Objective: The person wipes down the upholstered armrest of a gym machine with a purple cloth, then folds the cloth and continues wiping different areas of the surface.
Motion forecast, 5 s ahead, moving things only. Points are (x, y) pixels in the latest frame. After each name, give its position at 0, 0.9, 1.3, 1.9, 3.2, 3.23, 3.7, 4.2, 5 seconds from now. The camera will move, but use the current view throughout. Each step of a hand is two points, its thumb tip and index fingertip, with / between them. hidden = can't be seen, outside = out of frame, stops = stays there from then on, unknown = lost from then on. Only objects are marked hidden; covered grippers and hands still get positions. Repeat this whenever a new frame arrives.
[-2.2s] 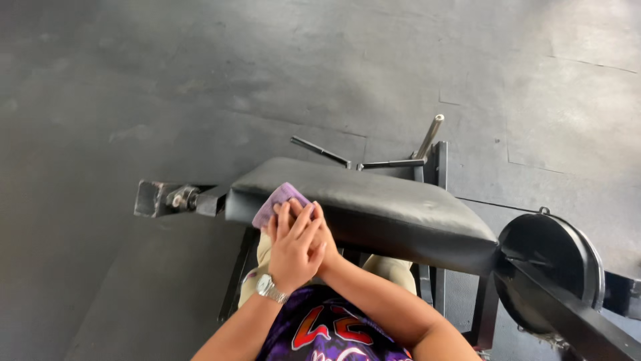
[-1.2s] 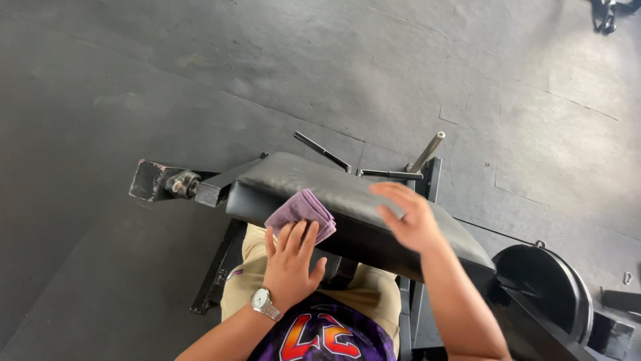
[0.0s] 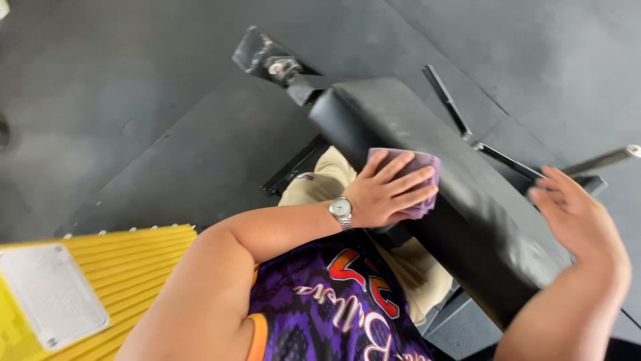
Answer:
purple cloth: (406, 182) (396, 171) (393, 160) (395, 138) (417, 177) (412, 175) (404, 123) (417, 169) (457, 192)
left hand: (419, 219)/(436, 194) (415, 206)/(426, 184) (410, 194)/(418, 169) (410, 166)/(417, 145) (421, 212)/(439, 197) (417, 203)/(433, 189) (421, 152)/(419, 138) (413, 199)/(433, 189) (460, 230)/(483, 213)
right hand: (537, 200)/(544, 177) (529, 197)/(534, 175) (527, 199)/(533, 176) (517, 197)/(531, 178) (539, 190)/(539, 177) (538, 191)/(539, 177) (525, 185)/(530, 171) (529, 185)/(528, 173) (512, 178)/(512, 162)

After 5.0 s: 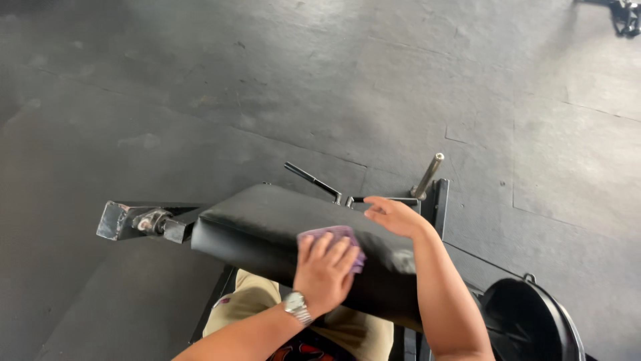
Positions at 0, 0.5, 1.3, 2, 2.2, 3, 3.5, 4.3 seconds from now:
purple cloth: (334, 249) (345, 250) (258, 236) (352, 264) (360, 270) (223, 227) (329, 260) (299, 247)
left hand: (352, 276)/(358, 254) (371, 283)/(372, 259) (172, 201)/(157, 194) (169, 197)/(160, 200) (173, 199)/(162, 203) (165, 198)/(154, 202) (169, 199)/(160, 203) (167, 196)/(162, 204)
right hand: (367, 219)/(364, 207) (355, 230)/(352, 212) (250, 278)/(242, 237) (342, 279)/(345, 267) (346, 273)/(362, 273) (213, 251)/(211, 221) (321, 267)/(331, 244) (291, 255)/(301, 230)

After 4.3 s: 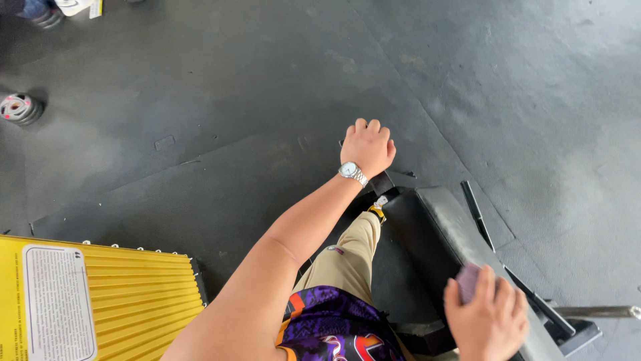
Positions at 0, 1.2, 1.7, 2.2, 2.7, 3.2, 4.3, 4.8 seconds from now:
purple cloth: (474, 286) hidden (488, 307) (418, 219) (503, 327) (518, 329) (449, 224) (479, 266)

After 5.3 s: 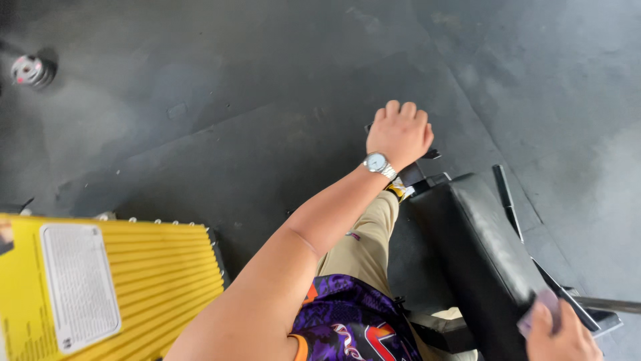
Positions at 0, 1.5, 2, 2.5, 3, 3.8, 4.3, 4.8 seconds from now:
purple cloth: (542, 314) hidden (489, 288) (445, 208) outside (478, 239) (459, 209) outside
left hand: (427, 129)/(415, 134) (422, 133)/(412, 132) (423, 126)/(411, 130) (423, 127)/(414, 124) (404, 114)/(403, 116) (409, 115)/(404, 111) (413, 124)/(413, 115) (461, 201)/(459, 187)

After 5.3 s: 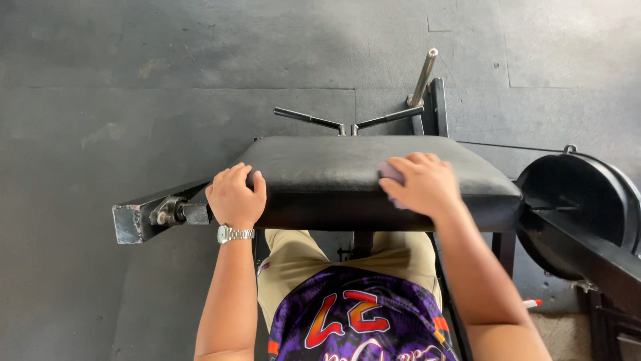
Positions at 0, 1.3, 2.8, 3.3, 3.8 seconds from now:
purple cloth: (397, 183) (403, 165) (300, 180) (446, 187) (405, 161)
left hand: (258, 179)/(250, 175) (257, 184)/(251, 177) (247, 184)/(244, 178) (250, 190)/(245, 181) (251, 192)/(249, 183)
right hand: (386, 189)/(392, 169) (393, 162)/(402, 157) (294, 200)/(294, 174) (440, 191)/(449, 175) (390, 162)/(400, 153)

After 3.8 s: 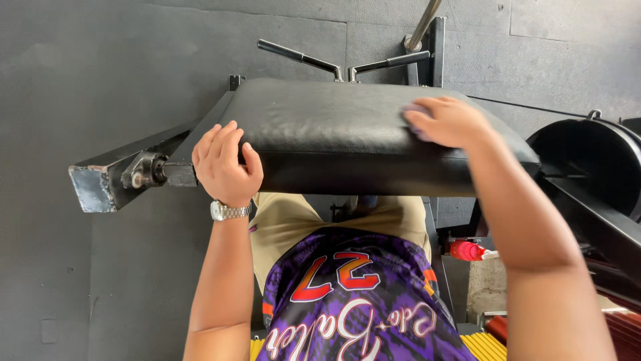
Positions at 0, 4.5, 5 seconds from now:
purple cloth: (421, 120) (436, 152) (401, 155)
left hand: (245, 150)/(242, 139) outside (202, 122)/(211, 114)
right hand: (406, 120)/(413, 110) (428, 158)/(436, 132) (387, 166)/(402, 139)

